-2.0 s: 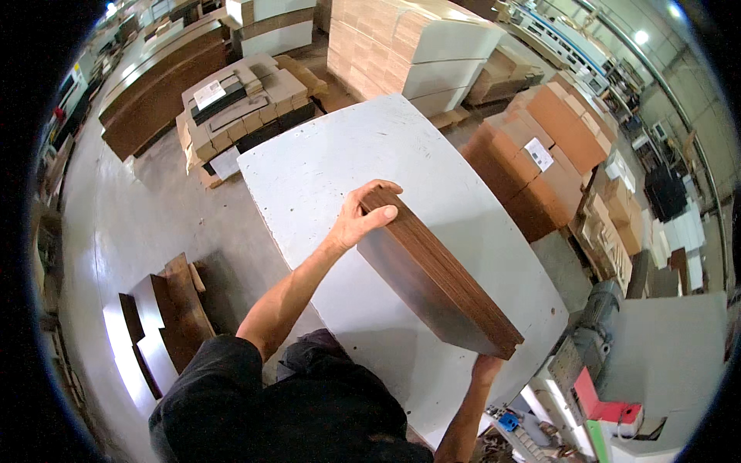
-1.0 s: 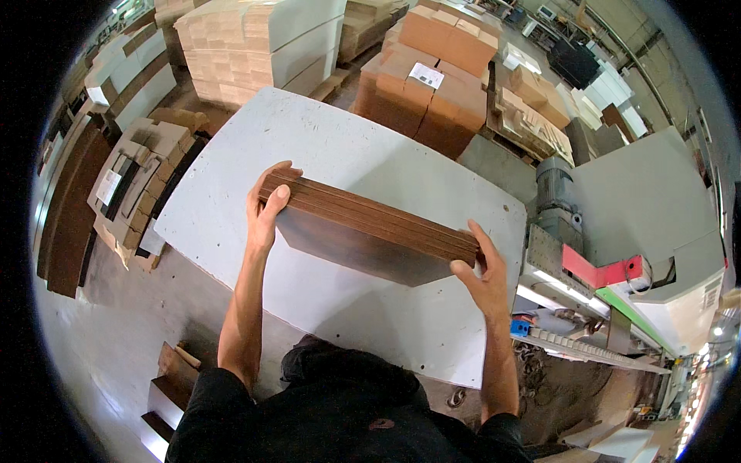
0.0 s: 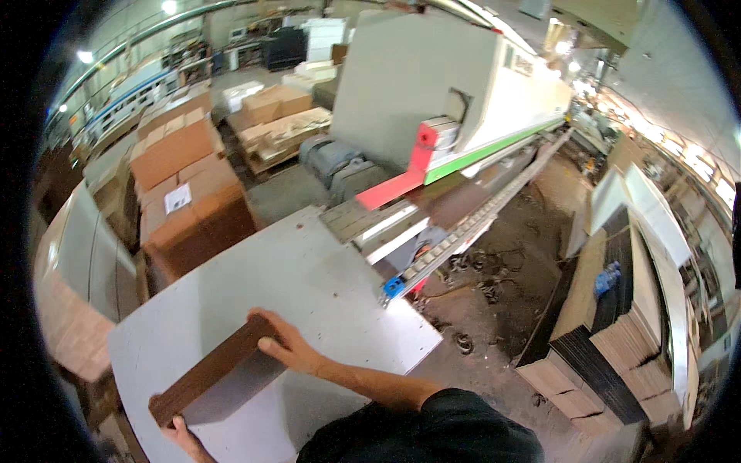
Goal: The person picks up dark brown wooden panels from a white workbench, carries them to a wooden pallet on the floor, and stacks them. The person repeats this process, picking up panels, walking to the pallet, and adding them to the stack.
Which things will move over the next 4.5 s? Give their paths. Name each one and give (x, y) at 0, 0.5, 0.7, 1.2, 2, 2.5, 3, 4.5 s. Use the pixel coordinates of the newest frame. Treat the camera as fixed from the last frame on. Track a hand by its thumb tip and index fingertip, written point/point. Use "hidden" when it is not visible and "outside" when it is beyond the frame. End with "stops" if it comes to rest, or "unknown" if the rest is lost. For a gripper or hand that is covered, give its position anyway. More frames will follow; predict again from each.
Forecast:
stack of dark brown wooden panels: (220, 376) (236, 362) (229, 371) (219, 375) (213, 371) (223, 358) (226, 358) (263, 438)
dark brown wooden panel: (449, 199) (449, 199) (449, 199) (368, 228) (208, 289) (148, 366) hidden hidden
left hand: (175, 412)/(155, 399) (172, 407)/(160, 403) (169, 410)/(162, 403) (178, 416)/(163, 402) (180, 408)/(163, 391) (177, 405)/(153, 377) (187, 401)/(154, 377) outside
right hand: (263, 343)/(255, 314) (351, 272)/(353, 259) (402, 226)/(408, 218) (409, 218)/(418, 214) (325, 263)/(329, 274) (284, 315)/(277, 315) (293, 344)/(288, 319) (270, 386)/(282, 386)

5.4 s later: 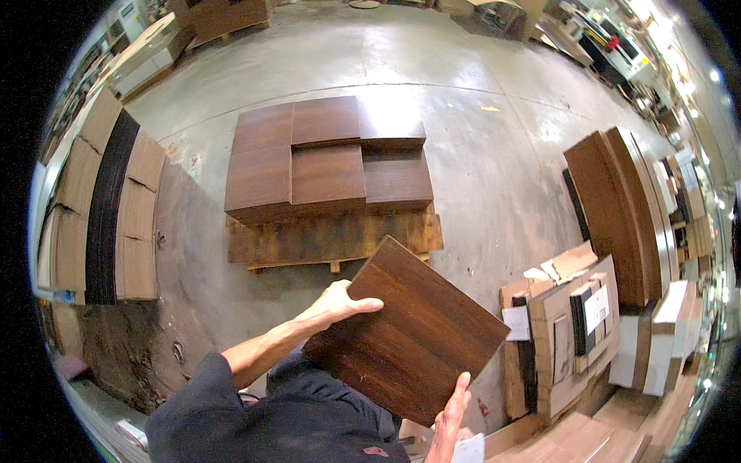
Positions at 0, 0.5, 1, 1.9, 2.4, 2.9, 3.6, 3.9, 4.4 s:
stack of dark brown wooden panels: (405, 332) (428, 258) (422, 200) (400, 164) (393, 172) (399, 174) stops
dark brown wooden panel: hidden hidden hidden hidden hidden (411, 157) (398, 106) (392, 107) (391, 109)
left hand: (381, 305)/(370, 293) (392, 251)/(373, 258) (397, 197)/(381, 211) (394, 187)/(376, 187) (396, 195)/(389, 202) (417, 199)/(418, 205) (396, 141)/(396, 148) (387, 141)/(388, 147) (383, 141)/(384, 146)
right hand: (468, 375)/(455, 371) (483, 260)/(470, 270) (471, 200)/(466, 213) (436, 168)/(434, 180) (430, 174)/(436, 184) (455, 173)/(454, 177) (428, 118)/(431, 124) (420, 119)/(425, 123) (421, 121)/(424, 122)

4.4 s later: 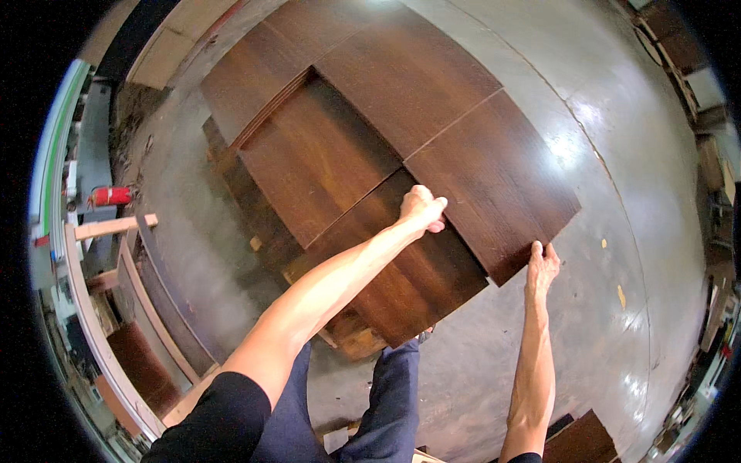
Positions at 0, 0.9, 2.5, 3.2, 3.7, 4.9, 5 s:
dark brown wooden panel: (492, 185) (467, 191) hidden hidden hidden hidden hidden
dark brown wooden panel: hidden hidden (56, 265) (56, 265) (58, 262) (57, 328) (61, 334)
left hand: (444, 199)/(436, 208) (276, 375)/(279, 378) (99, 329)/(97, 326) (83, 316)/(85, 313) (70, 279)/(73, 276) (75, 352)/(74, 353) (78, 353)/(78, 356)
right hand: (538, 243)/(540, 246) (354, 453)/(357, 457) (158, 350)/(162, 354) (90, 267)/(96, 263) (95, 218)/(103, 216) (49, 290)/(53, 299) (50, 294)/(53, 303)

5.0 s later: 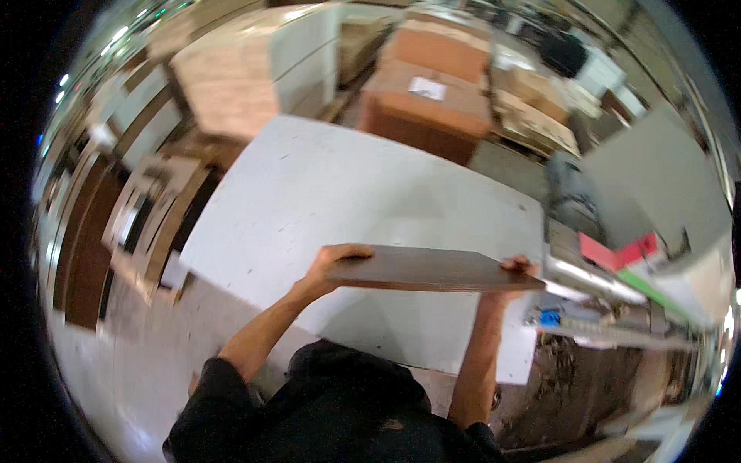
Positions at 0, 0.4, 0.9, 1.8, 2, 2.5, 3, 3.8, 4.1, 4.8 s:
dark brown wooden panel: (431, 270) (410, 253) (404, 253) (390, 279) stops
dark brown wooden panel: hidden hidden hidden (617, 277) (617, 277) (617, 277) (621, 274) (554, 221) (504, 229) (409, 277)
left hand: (360, 269)/(367, 253) (324, 245)/(362, 233) (344, 208)/(346, 221) (329, 249)/(328, 237) (330, 248)/(329, 237) (353, 237)/(349, 225) (540, 261)/(535, 265) (430, 233)/(426, 231) (384, 196)/(369, 170) (312, 214)/(364, 181)
right hand: (539, 273)/(522, 263) (529, 264)/(505, 260) (487, 261)/(480, 258) (458, 305)/(468, 298) (459, 306)/(469, 297) (468, 303)/(474, 299) (542, 305)/(536, 298) (523, 288)/(516, 271) (532, 278)/(525, 264) (539, 274)/(531, 261)

